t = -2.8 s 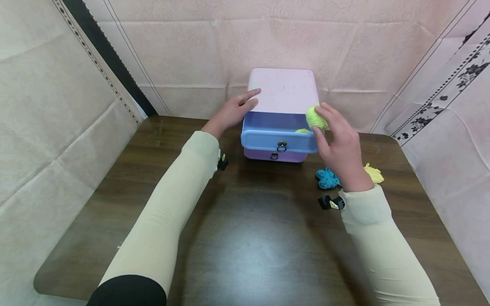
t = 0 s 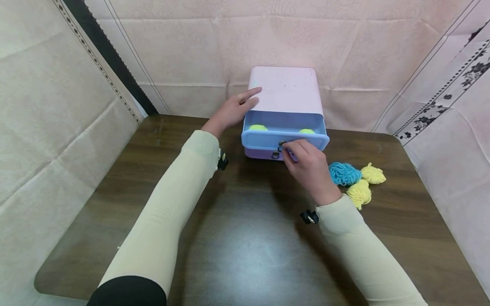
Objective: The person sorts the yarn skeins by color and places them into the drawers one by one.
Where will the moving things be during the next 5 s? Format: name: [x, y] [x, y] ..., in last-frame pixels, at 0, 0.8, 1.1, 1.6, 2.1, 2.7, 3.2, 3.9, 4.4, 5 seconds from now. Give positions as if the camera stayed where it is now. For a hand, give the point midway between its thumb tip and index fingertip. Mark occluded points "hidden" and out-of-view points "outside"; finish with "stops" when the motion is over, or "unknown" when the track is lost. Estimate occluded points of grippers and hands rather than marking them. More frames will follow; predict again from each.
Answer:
light blue drawer: [284, 134] [286, 130] [287, 126] [286, 121] stops
purple drawer: [278, 150] [278, 150] [278, 150] [278, 150] [278, 150] [278, 150] [278, 150] [278, 150] [283, 136] [282, 137]
right hand: [280, 150] [281, 142] [282, 137] [282, 131] [282, 127] [282, 125] [284, 127] [283, 143] stops

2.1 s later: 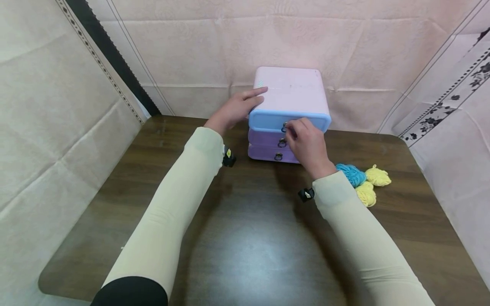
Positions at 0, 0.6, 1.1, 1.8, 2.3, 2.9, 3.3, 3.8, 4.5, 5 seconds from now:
purple drawer: [283, 139] [283, 139] [283, 139] [283, 139] [288, 139] [286, 139] [286, 142] [287, 147] [288, 150] [287, 152]
left hand: [264, 92] [265, 92] [269, 99] stops
right hand: [285, 128] [285, 127] [287, 128] [286, 144] [283, 145] [283, 144] [282, 149] [283, 154] [283, 159] [283, 164]

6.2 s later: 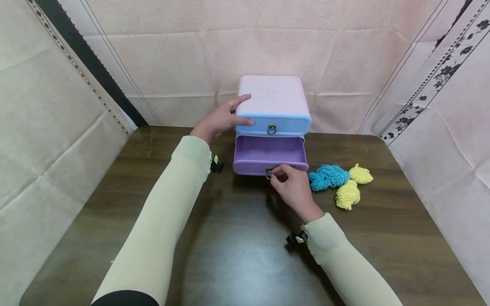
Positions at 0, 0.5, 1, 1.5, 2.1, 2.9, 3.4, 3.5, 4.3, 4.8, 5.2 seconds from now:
long yellow yarn skein: [348, 195] [348, 195] [348, 195] [348, 195] [348, 195] [344, 193] [348, 190] [348, 188] [341, 169] [331, 159] [321, 155]
right hand: [270, 175] [277, 178] [292, 180] [312, 176] [328, 180] [337, 191] [342, 191] [343, 191] [339, 173] [329, 162] [320, 154]

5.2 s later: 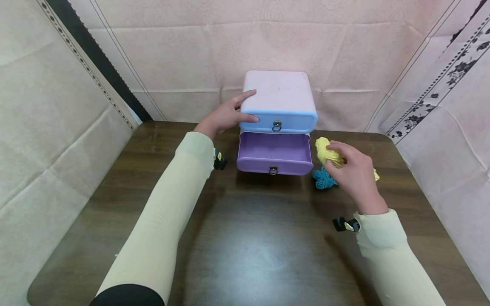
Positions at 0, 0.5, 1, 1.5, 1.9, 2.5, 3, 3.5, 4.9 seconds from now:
long yellow yarn skein: [328, 153] [316, 149] [306, 148] [300, 146] [289, 155] stops
small yellow yarn skein: [375, 175] [375, 175] [375, 175] [375, 175] [375, 175] [375, 175] hidden hidden [362, 173]
right hand: [326, 153] [314, 150] [304, 149] [298, 151] [301, 150] [319, 148] [332, 150] [341, 154] [354, 172]

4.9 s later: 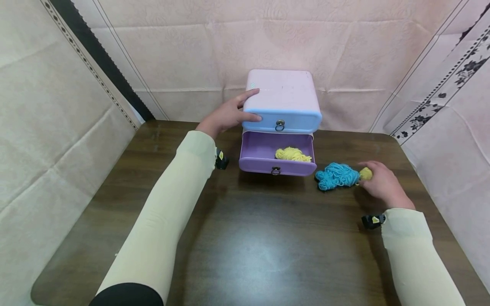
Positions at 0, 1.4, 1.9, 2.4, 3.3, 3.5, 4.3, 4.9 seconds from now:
small yellow yarn skein: [367, 174] [370, 168] [366, 159] [359, 153] [335, 149] [330, 148] [306, 147] [293, 146]
right hand: [358, 173] [366, 168] [361, 158] [354, 152] [332, 148] [327, 147] [303, 146] [291, 147]

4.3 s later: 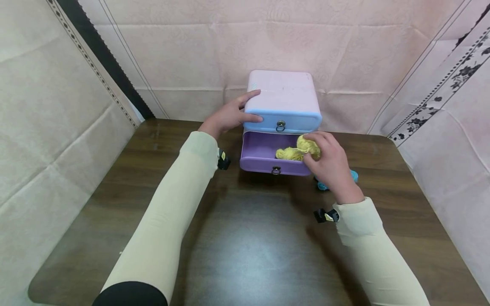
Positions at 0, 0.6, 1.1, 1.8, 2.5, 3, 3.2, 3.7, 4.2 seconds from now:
small yellow yarn skein: [309, 146] [296, 145] [281, 148] [264, 152] stops
right hand: [304, 146] [292, 147] [287, 149] [285, 160] [276, 171] [273, 174] [272, 173] [273, 171] [273, 164]

